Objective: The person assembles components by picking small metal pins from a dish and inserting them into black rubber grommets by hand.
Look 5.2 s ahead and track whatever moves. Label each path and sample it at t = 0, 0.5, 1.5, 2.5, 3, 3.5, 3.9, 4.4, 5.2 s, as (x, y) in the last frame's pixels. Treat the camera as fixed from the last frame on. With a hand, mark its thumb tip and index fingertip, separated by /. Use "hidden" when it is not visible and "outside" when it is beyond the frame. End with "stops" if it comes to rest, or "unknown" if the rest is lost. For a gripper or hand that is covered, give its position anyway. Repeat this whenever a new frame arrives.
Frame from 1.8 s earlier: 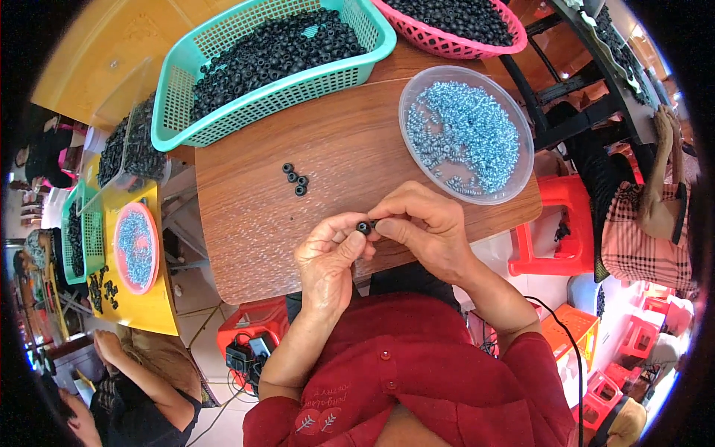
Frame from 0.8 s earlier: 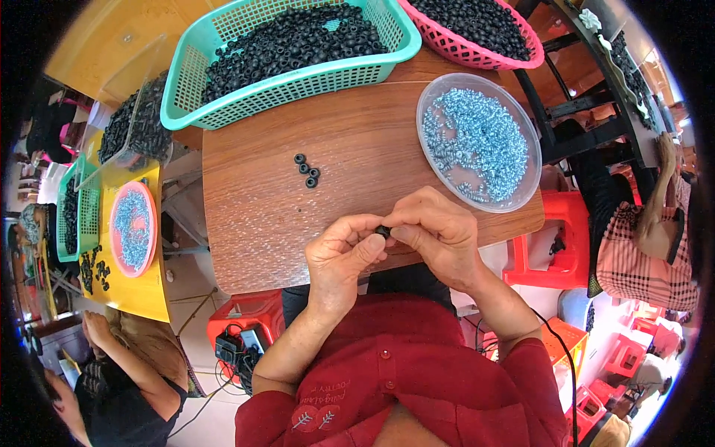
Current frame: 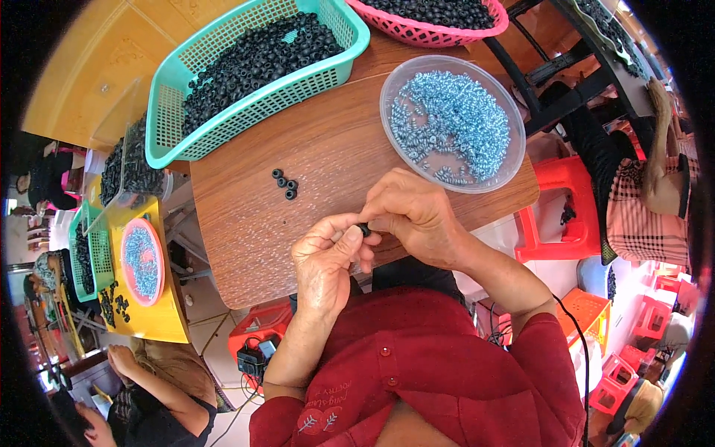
black rubber grommet: (364, 229) (363, 222) (364, 230) (367, 196) hidden hidden hidden hidden hidden
black rubber grommet: (277, 173) (277, 173) (277, 173) (277, 173) (277, 173) (269, 174) (262, 174) (350, 216) (369, 231)
left hand: (354, 227)/(362, 219) (355, 225)/(358, 220) (348, 225)/(367, 243) (330, 230)/(341, 223) (267, 206)/(264, 196) (268, 185)/(280, 167) (263, 181)/(265, 169) (340, 218)/(347, 207) (364, 232)/(367, 224)
right hand: (373, 224)/(366, 217) (373, 235)/(365, 216) (366, 239)/(366, 224) (370, 205)/(377, 186) outside (420, 64)/(416, 47) (455, 121)/(454, 110) (452, 170)/(446, 163) (436, 156)/(429, 146)

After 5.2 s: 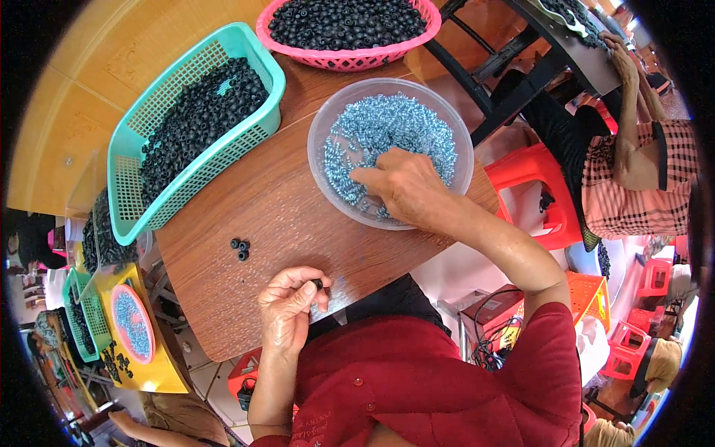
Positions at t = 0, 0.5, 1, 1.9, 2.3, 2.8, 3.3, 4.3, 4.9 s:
right hand: (377, 191)/(367, 183) (374, 190)/(376, 189) (365, 182)/(369, 179) (386, 196)/(381, 195) (378, 197)/(375, 193) (378, 191)/(376, 188) (374, 195)/(376, 192) (370, 194)/(371, 190) (366, 177)/(369, 175)

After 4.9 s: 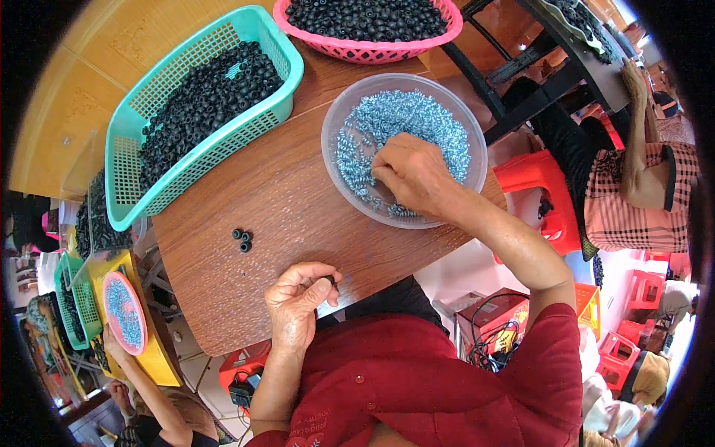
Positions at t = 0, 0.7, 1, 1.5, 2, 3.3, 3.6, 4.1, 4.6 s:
right hand: (379, 173)/(383, 171) (388, 196)/(389, 193) (382, 200)/(389, 194) (386, 196)/(387, 190) (397, 190)/(396, 186) (415, 206)/(401, 203) (416, 197)/(400, 191) (421, 199)/(406, 193) (414, 205)/(404, 199)

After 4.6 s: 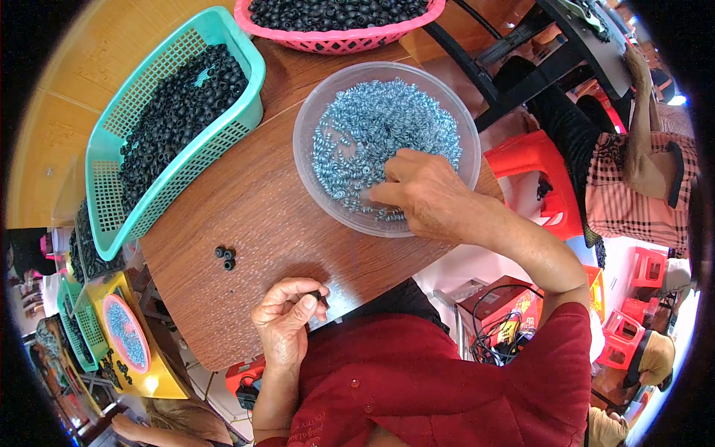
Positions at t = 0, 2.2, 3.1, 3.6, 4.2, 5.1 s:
black rubber grommet: (315, 295) (314, 294) (308, 290) (290, 293) (289, 301) (275, 311)
left hand: (310, 298)/(309, 289) (311, 298)/(311, 290) (306, 296)/(304, 281) (289, 303)/(283, 281) (292, 308)/(283, 289) (276, 320)/(274, 302)
right hand: (400, 210)/(388, 203) (405, 198)/(398, 194) (384, 205)/(381, 195) (311, 298)/(308, 290) (302, 311)/(300, 300) (281, 314)/(286, 299)

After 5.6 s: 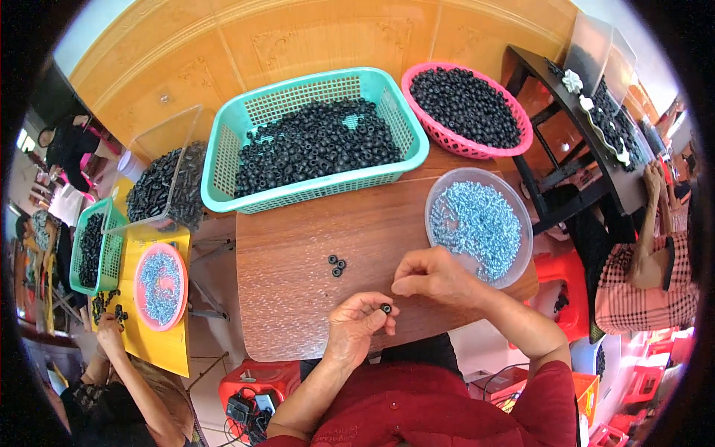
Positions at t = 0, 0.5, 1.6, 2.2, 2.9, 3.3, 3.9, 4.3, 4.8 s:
black rubber grommet: (385, 308) (388, 312) (390, 315) (393, 318) (387, 308) (389, 314) (384, 302) (384, 294) (385, 308)
bunch of small black plugs: hidden hidden hidden hidden (312, 125) (371, 244) (374, 250) (373, 238) (373, 241)
left hand: (382, 313)/(386, 303) (383, 318)/(388, 306) (384, 321)/(394, 311) (387, 323)/(396, 315) (380, 312)/(390, 303) (387, 320)/(393, 310) (381, 304)/(386, 295) (380, 297)/(385, 289) (379, 309)/(387, 302)
right hand: (397, 295)/(401, 291) (344, 148)/(345, 147) (289, 124)/(287, 127) (296, 137)/(289, 137) (312, 126)/(310, 123) (374, 249)/(368, 246) (389, 252)/(369, 242) (392, 241)/(374, 233) (302, 141)/(297, 137)

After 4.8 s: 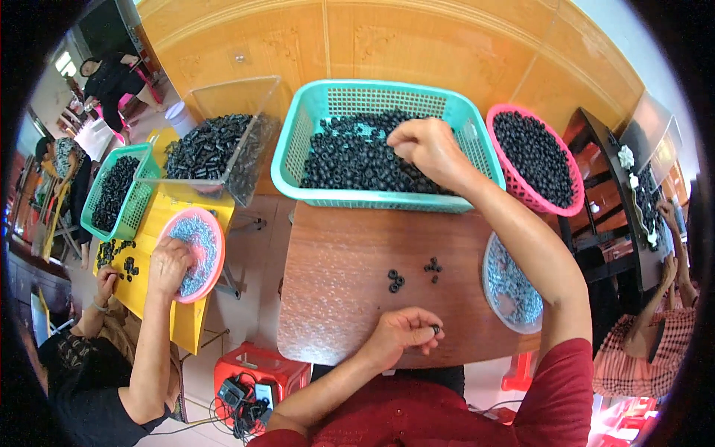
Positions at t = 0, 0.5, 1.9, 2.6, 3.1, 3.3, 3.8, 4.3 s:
small black plug: (435, 279) (435, 279) (435, 279) (435, 279) (440, 297) (443, 305) (449, 328) (448, 340)
right hand: (399, 149)/(393, 144) (355, 127)/(350, 128) (401, 121)/(400, 124) (504, 234)/(503, 224) (430, 279)/(443, 273) (436, 281)/(445, 279) (451, 332)/(448, 324) (448, 345)/(450, 337)

